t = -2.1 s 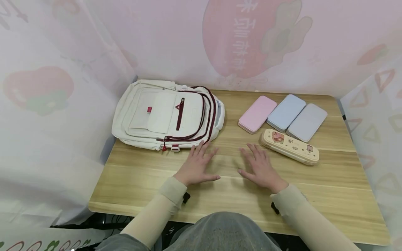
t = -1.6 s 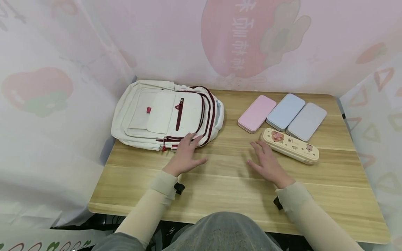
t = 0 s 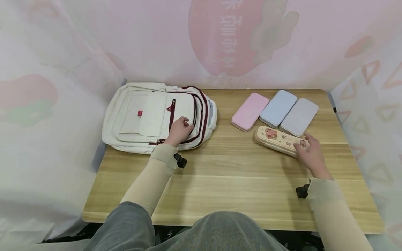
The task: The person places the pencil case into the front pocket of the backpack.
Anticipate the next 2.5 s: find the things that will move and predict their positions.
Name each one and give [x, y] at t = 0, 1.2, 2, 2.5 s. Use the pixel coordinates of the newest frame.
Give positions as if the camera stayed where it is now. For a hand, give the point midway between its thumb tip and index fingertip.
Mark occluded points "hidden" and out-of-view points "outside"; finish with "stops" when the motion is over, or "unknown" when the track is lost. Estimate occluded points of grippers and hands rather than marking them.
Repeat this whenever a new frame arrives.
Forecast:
left hand: [184, 123] [182, 128] [178, 137] [180, 135]
right hand: [291, 137] [298, 145] stops

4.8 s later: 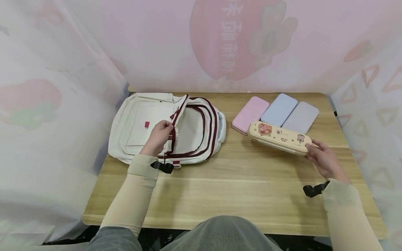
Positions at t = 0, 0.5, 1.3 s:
cream cartoon pencil case: [280, 137] [272, 130] [241, 126]
right hand: [299, 141] [290, 133] [261, 127]

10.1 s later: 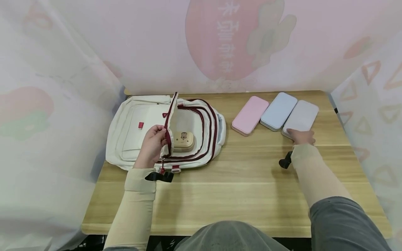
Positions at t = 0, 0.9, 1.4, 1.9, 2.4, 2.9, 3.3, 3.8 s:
pale lavender pencil case: [300, 119] [316, 117] [314, 107] [300, 111] [290, 111] [280, 113] [263, 114] [241, 115]
right hand: [291, 130] [313, 130] [315, 124] [306, 123] [299, 122] [292, 119] [276, 116] [256, 114]

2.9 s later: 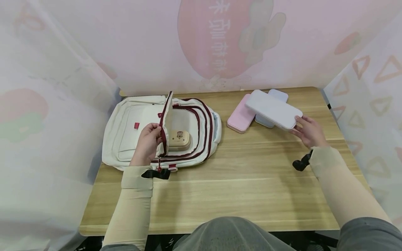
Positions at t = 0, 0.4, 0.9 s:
pale lavender pencil case: [274, 109] [257, 111] [235, 113]
right hand: [286, 115] [270, 113] [250, 112]

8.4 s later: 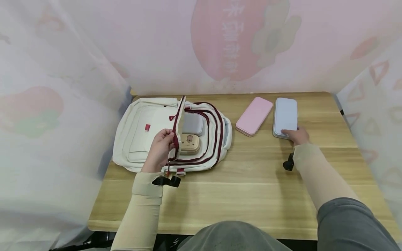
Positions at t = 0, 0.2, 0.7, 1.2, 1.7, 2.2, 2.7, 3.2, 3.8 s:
light blue pencil case: [285, 117] [286, 120] [288, 121] [291, 119] [299, 119] [301, 117] [293, 116] [280, 114] [265, 113]
right hand: [281, 129] [282, 132] [283, 134] [292, 130] [307, 128] [310, 128] [304, 124] [294, 119] [281, 116]

